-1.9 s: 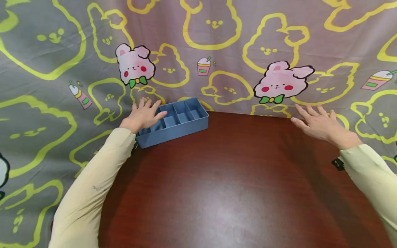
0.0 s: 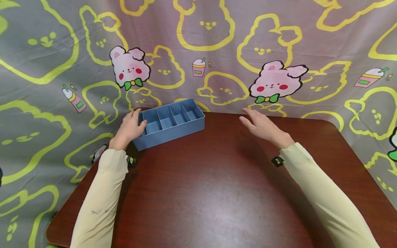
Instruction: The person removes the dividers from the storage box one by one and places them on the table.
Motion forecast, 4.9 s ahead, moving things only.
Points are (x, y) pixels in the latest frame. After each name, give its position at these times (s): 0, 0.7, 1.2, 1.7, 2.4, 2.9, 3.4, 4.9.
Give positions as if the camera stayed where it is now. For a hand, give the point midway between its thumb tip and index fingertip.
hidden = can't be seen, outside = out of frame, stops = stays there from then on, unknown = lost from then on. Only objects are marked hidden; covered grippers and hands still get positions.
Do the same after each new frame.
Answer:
blue storage box: (168, 125) (168, 125) (168, 125) (168, 125) (167, 125) (168, 126) (171, 127) (180, 129)
left hand: (141, 113) (135, 116) (129, 119) (128, 124) (128, 126) (130, 126) (132, 126) (143, 125)
right hand: (241, 115) (225, 117) (214, 118) (210, 119) (204, 121) (202, 119) (206, 117) (214, 118)

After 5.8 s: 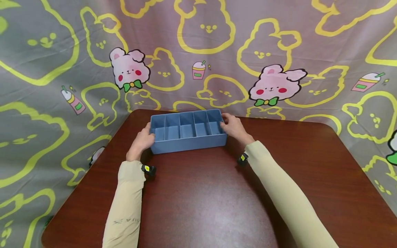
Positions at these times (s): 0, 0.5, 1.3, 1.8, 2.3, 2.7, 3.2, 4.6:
blue storage box: (188, 132) (191, 132) (197, 133) (200, 133) (205, 133) (209, 134) (215, 135) (227, 136)
left hand: (150, 127) (153, 127) (158, 127) unknown
right hand: (221, 119) (225, 120) (231, 122) (234, 123) (240, 124) (244, 126) (250, 128) (263, 130)

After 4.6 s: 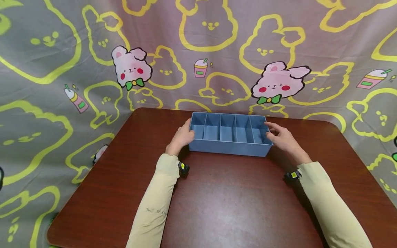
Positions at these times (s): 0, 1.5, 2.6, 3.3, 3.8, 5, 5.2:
blue storage box: (230, 134) (245, 135) stops
left hand: (191, 124) (205, 122) (208, 117) (216, 109) (222, 113) (225, 124) (225, 124)
right hand: (266, 128) (281, 129) stops

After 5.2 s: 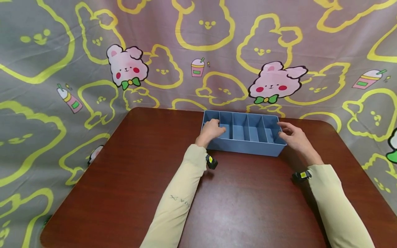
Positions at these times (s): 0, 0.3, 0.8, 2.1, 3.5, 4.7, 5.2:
blue plastic divider: (219, 121) (219, 121) (219, 122) (218, 119) (221, 115) (239, 126) (246, 137)
left hand: (222, 124) (223, 126) (219, 126) (219, 121) (221, 109) (236, 119) (244, 129)

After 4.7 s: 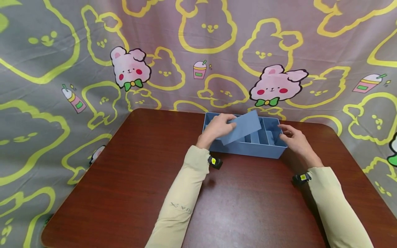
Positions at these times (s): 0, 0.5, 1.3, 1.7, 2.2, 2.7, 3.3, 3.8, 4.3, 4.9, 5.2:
blue plastic divider: (241, 127) (248, 138) (257, 159) (258, 165) (258, 170) (259, 174) stops
left hand: (237, 120) (245, 131) (257, 152) (259, 158) (259, 162) (258, 166) (253, 169) (256, 163) (257, 158) (259, 143) (257, 134)

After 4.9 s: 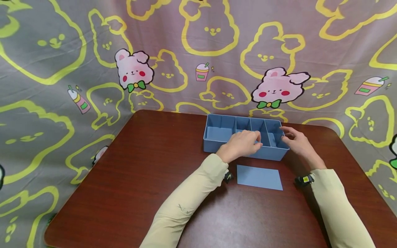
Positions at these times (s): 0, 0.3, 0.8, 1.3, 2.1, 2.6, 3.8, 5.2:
left hand: (261, 145) (259, 136) (250, 127) (245, 122) (240, 121) (239, 125) (237, 126) (239, 114)

